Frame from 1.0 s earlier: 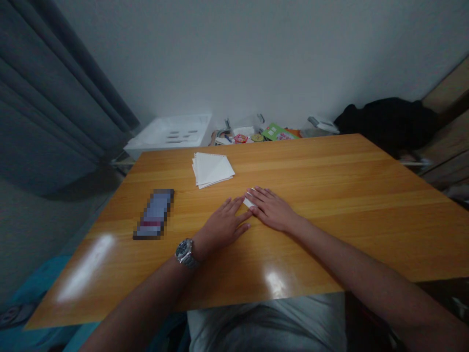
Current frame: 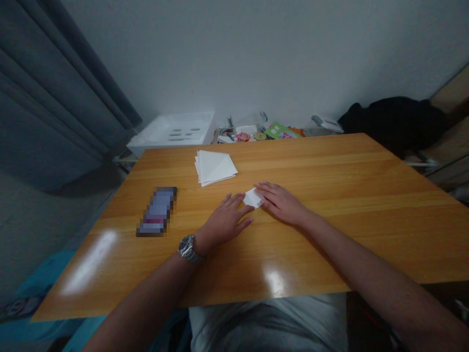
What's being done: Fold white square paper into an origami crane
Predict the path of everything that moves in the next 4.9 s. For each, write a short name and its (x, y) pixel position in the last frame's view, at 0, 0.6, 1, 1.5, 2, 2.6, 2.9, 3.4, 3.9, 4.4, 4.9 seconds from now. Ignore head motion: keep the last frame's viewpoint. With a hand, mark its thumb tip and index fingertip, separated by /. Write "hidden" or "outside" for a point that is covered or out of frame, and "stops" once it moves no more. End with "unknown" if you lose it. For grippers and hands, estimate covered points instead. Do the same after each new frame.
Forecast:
small folded white paper: (254, 198) (246, 201) (247, 203) (250, 204) (256, 206) stops
left hand: (252, 220)/(254, 208) (248, 212)/(248, 201) (248, 209)/(249, 201) (251, 214)/(252, 204) (251, 219)/(258, 207) (255, 227)/(262, 212) (254, 228)/(262, 215) (255, 228)/(261, 215) (255, 227)/(261, 215) (256, 230)/(262, 215) (256, 232)/(262, 216)
right hand: (261, 202)/(254, 192) (259, 209)/(250, 204) (257, 209)/(250, 204) (260, 205)/(256, 206) (262, 200)/(258, 202) (260, 202)/(259, 202) stops

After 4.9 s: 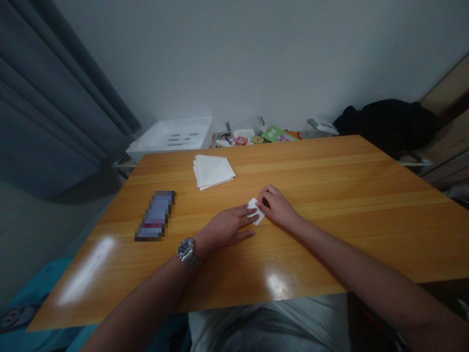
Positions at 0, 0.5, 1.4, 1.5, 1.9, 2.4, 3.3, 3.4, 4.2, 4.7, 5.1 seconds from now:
left hand: (255, 235)/(261, 219) (254, 235)/(260, 224) (252, 239)/(260, 226) (252, 240)/(260, 226) (252, 241)/(260, 226) (252, 241)/(259, 225) (253, 243)/(262, 223) (254, 243)/(263, 220) (249, 224)/(253, 213) (251, 219)/(253, 217) (251, 213)/(252, 211)
right hand: (258, 202)/(260, 204) (258, 203)/(259, 205) (260, 206)/(259, 205) (262, 210)/(259, 206) (266, 214)/(259, 206) (268, 217)/(257, 211) (269, 216)/(259, 205) (268, 219)/(257, 209) (267, 215)/(258, 215) (264, 221)/(258, 215) (262, 222)/(258, 217)

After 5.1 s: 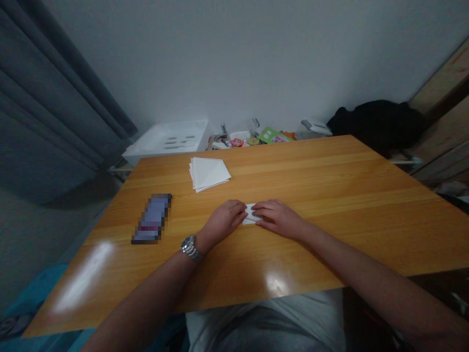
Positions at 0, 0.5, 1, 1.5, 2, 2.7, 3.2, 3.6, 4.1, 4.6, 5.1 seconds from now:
left hand: (247, 214)/(248, 212) (248, 213)/(247, 214) (251, 225)/(253, 216) (253, 230)/(256, 215) (256, 232)/(257, 215) (255, 231)/(258, 213) (254, 231)/(258, 214) (254, 231)/(258, 214) (258, 230)/(263, 213) (255, 231)/(258, 219) (252, 232)/(258, 219)
right hand: (258, 223)/(254, 217) (259, 220)/(252, 217) (264, 211)/(259, 213) (266, 207)/(262, 205) (263, 209)/(259, 206) (263, 212)/(255, 211) (267, 212)/(253, 206) (266, 208)/(265, 204) (265, 209)/(265, 209) (265, 212)/(260, 212) (263, 212)/(262, 213)

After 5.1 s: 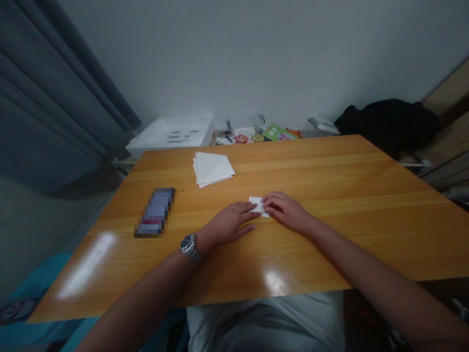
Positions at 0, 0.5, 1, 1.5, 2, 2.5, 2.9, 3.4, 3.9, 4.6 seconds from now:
left hand: (255, 229)/(261, 216) (256, 230)/(262, 217) (256, 231)/(262, 220) (255, 230)/(262, 213) (254, 229)/(262, 214) (254, 228)/(262, 212) (254, 227)/(259, 211) (251, 222)/(254, 208) (250, 222)/(253, 209) (255, 227)/(257, 209)
right hand: (266, 209)/(265, 211) (264, 207)/(263, 209) (262, 207)/(261, 208) (261, 206)/(260, 207) (260, 206)/(260, 207) (260, 206)/(261, 204) (262, 208)/(261, 204) (265, 218)/(256, 206) stops

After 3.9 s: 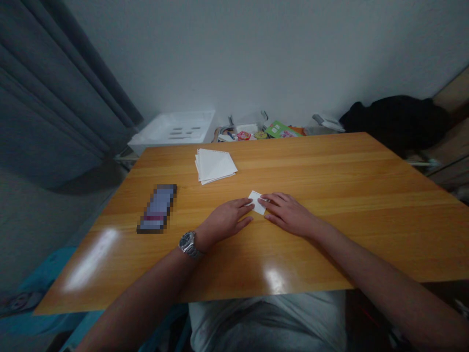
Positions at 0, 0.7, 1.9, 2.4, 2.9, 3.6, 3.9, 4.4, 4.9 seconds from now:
left hand: (252, 219)/(255, 207) (257, 224)/(259, 206) (255, 217)/(259, 206) (255, 216)/(259, 206) (254, 217)/(259, 206) (254, 216)/(259, 207) (253, 217)/(259, 207) (258, 224)/(259, 207) (258, 227)/(259, 209)
right hand: (267, 216)/(258, 203) (270, 215)/(259, 203) (273, 210)/(263, 201) (275, 205)/(266, 196) (272, 212)/(263, 200) (271, 212)/(260, 202) (273, 205)/(264, 195) (266, 219)/(259, 199) (265, 217)/(258, 198)

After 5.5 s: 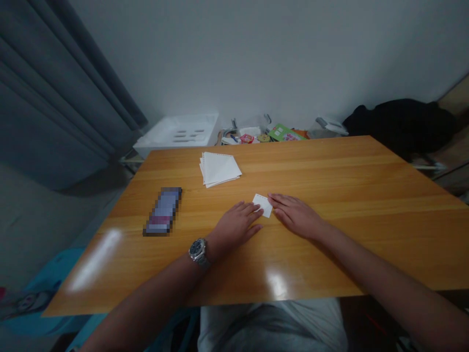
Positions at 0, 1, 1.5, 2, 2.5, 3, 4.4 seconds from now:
left hand: (262, 227)/(264, 213) (256, 216)/(258, 209) (256, 211)/(258, 207) (256, 212)/(257, 209) (260, 206)/(258, 204) (257, 207)/(258, 197) (257, 216)/(257, 206)
right hand: (276, 211)/(267, 200) (267, 216)/(263, 215) (265, 219)/(263, 213) (266, 212)/(262, 210) (267, 206)/(266, 206) (268, 206)/(265, 203) (267, 217)/(260, 210)

